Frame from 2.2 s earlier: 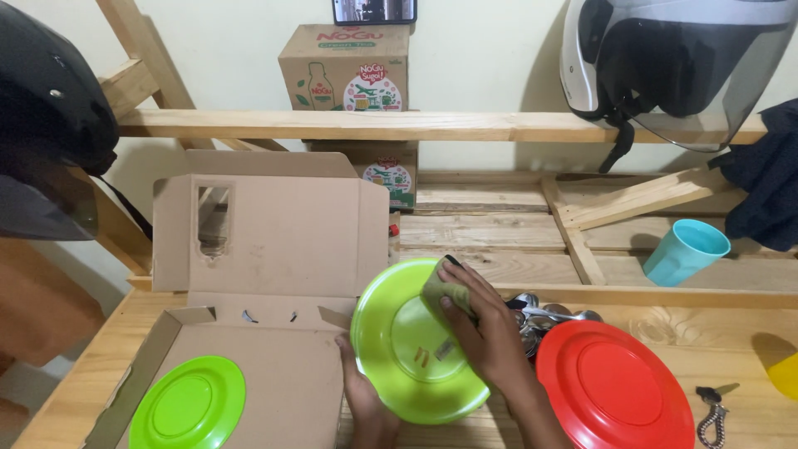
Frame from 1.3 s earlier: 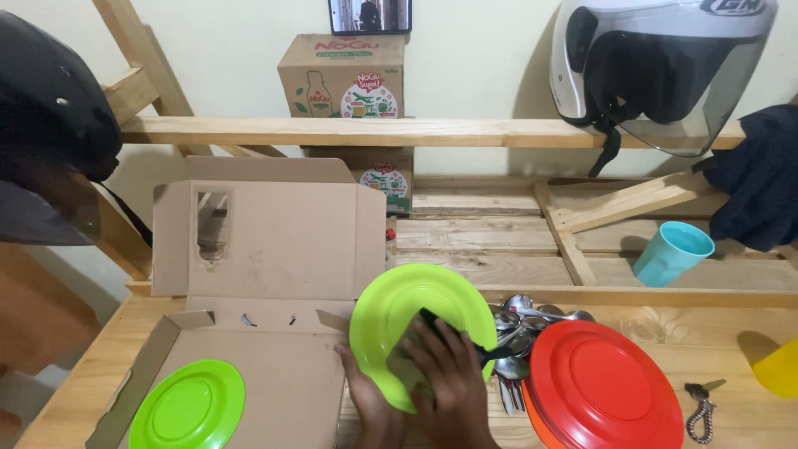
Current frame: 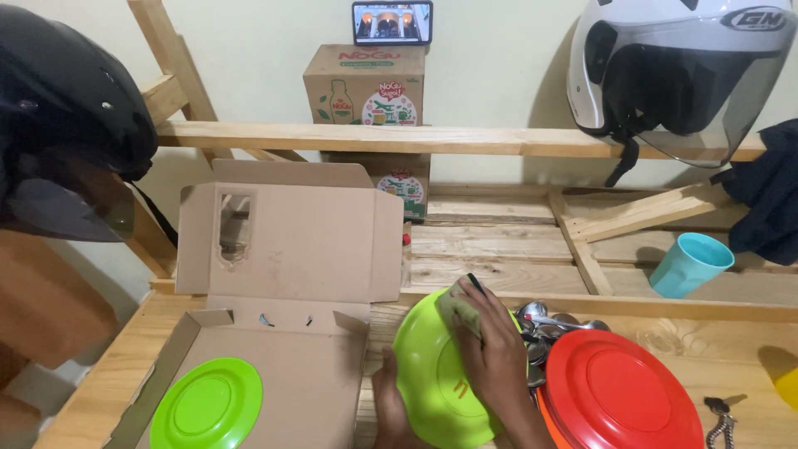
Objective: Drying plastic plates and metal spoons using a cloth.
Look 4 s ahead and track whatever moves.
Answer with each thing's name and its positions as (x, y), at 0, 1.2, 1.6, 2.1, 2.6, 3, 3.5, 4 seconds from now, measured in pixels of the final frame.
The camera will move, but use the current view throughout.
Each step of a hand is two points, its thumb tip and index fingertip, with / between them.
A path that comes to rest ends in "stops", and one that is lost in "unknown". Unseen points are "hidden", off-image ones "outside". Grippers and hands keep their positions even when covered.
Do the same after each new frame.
large lime green plastic plate: (456, 368) (467, 371) (448, 360) (441, 355) (437, 352) (439, 344) (433, 347) (384, 348)
olive green cloth with black trim: (461, 309) (467, 336) (480, 326) (507, 334) (522, 343) (522, 341) (520, 341) (486, 351)
left hand: (386, 350)/(425, 338) (394, 354)/(433, 355) (377, 347)/(421, 326) (364, 349)/(402, 327) (360, 343)/(384, 328) (467, 382)/(412, 312) (472, 415)/(432, 304) (415, 411)/(363, 315)
right hand: (462, 324)/(458, 295) (452, 360)/(452, 319) (477, 339)/(481, 304) (507, 325)/(510, 299) (517, 328)/(501, 319) (517, 325)/(503, 313) (519, 326)/(497, 316) (496, 332)/(473, 328)

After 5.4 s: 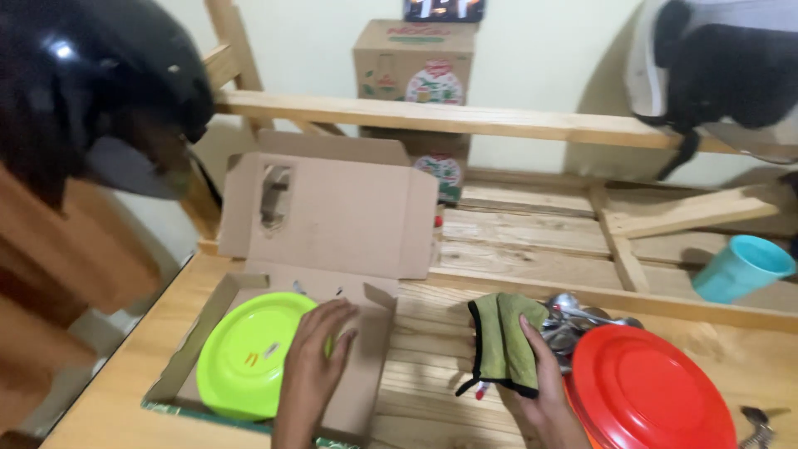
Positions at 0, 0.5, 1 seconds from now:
olive green cloth with black trim: (505, 342) (630, 372) (790, 425)
left hand: (354, 333)/(351, 308) (495, 347)/(525, 336) outside/(708, 350)
right hand: (523, 318)/(484, 313) (667, 357)/(617, 337) outside/(770, 385)

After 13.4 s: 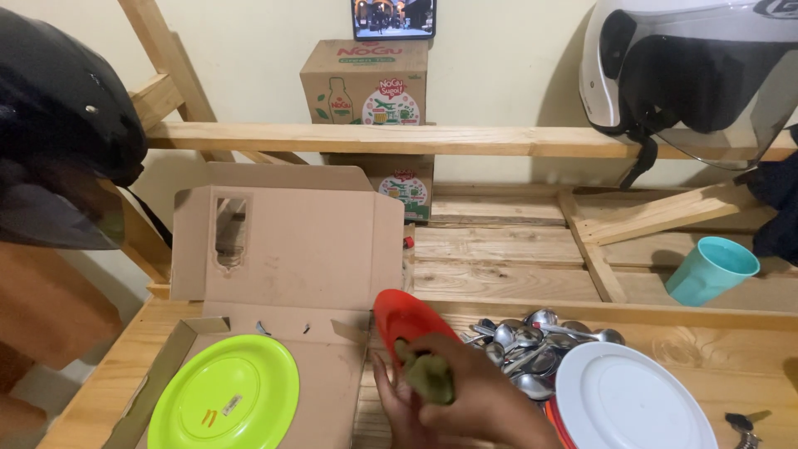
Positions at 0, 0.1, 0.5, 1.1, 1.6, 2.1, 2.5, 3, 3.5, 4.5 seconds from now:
red plastic plate: hidden (416, 334) (479, 334) (443, 353) (440, 355) (456, 373) (456, 377) (438, 361) (432, 361) (453, 359)
olive green cloth with black trim: (428, 374) (459, 353) (561, 319) (512, 302) (401, 363) (431, 341) (450, 317) (459, 317) (448, 362) (436, 372)
right hand: (417, 408)/(411, 358) (453, 388)/(432, 344) (547, 302)/(542, 298) (492, 308)/(504, 286) (379, 408)/(378, 367) (397, 361)/(400, 314) (434, 326)/(439, 293) (451, 320)/(450, 293) (447, 372)/(447, 330) (384, 390)/(385, 355)

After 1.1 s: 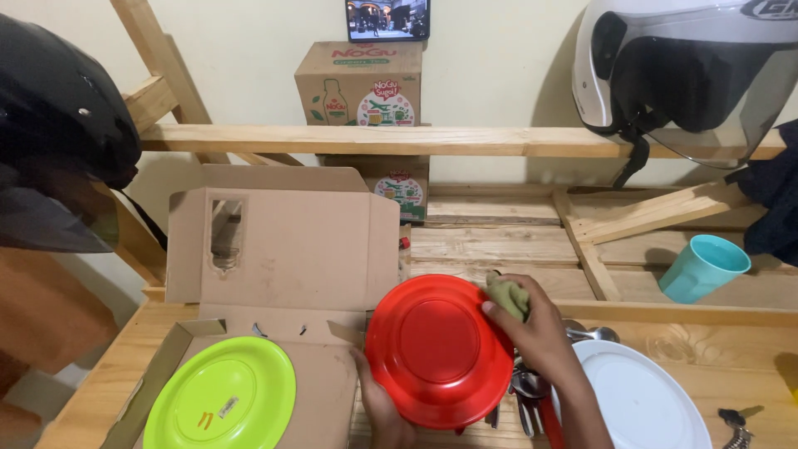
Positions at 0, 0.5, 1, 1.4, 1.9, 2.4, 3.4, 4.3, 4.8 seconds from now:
red plastic plate: (439, 349) (436, 352) (452, 369) (452, 373) (434, 358) (428, 358) (449, 356) (450, 369) (444, 361)
olive green cloth with black trim: (506, 298) (397, 360) (427, 337) (445, 314) (455, 313) (444, 358) (432, 368) (454, 316) (447, 356)
left hand: (353, 350)/(386, 323) (348, 363)/(381, 339) (371, 356)/(404, 347) (387, 348)/(418, 340) (361, 351)/(390, 329) (352, 355)/(384, 330) (361, 370)/(365, 345) (390, 348)/(419, 340) (372, 348)/(404, 331)
right hand: (487, 304)/(498, 283) (376, 404)/(374, 364) (394, 357)/(396, 310) (430, 322)/(434, 290) (447, 316)/(446, 290) (443, 368)/(443, 326) (380, 386)/(381, 352) (455, 310)/(453, 283) (429, 374)/(437, 326)

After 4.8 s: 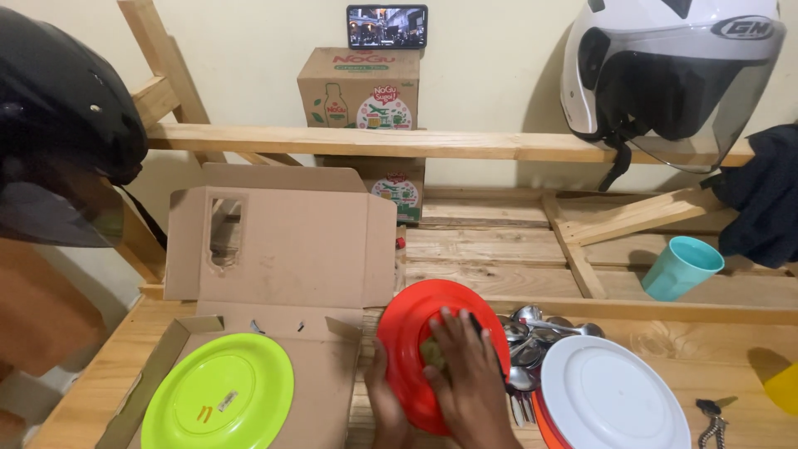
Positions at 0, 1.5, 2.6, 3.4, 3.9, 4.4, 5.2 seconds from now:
red plastic plate: (443, 355) (446, 355) (450, 350) (447, 348) (440, 344) (396, 339) (231, 372)
olive green cloth with black trim: (446, 349) (509, 341) (517, 370) (520, 370) (519, 371) (493, 378) (507, 373)
left hand: (373, 343)/(403, 326) (374, 363)/(404, 344) (481, 399)/(431, 318) (484, 402)/(434, 315) (476, 394)/(423, 309) (438, 383)/(376, 302) (283, 389)/(212, 339)
right hand: (428, 367)/(436, 320) (503, 316)/(499, 298) (510, 341)/(499, 331) (521, 338)/(500, 330) (546, 331)/(509, 319) (520, 336)/(480, 324) (539, 335)/(495, 318)

